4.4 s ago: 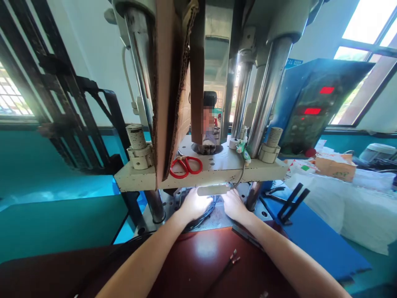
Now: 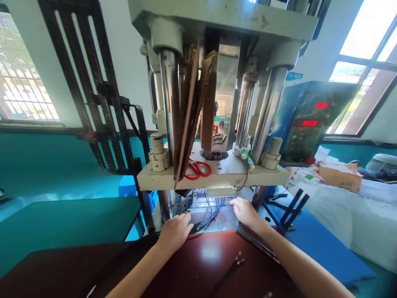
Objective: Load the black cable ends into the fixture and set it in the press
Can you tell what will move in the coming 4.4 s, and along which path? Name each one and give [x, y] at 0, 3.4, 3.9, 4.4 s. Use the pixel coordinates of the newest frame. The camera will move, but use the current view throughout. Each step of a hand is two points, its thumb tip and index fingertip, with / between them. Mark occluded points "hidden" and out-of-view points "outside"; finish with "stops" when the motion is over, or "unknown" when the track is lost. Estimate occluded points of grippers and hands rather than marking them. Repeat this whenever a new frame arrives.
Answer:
left hand: [192, 223]/[190, 224] [230, 213]/[226, 203] [232, 210]/[227, 196] [234, 207]/[227, 194]
right hand: [236, 204]/[228, 204] [236, 196]/[227, 191] [233, 198]/[225, 194] [232, 198]/[225, 193]

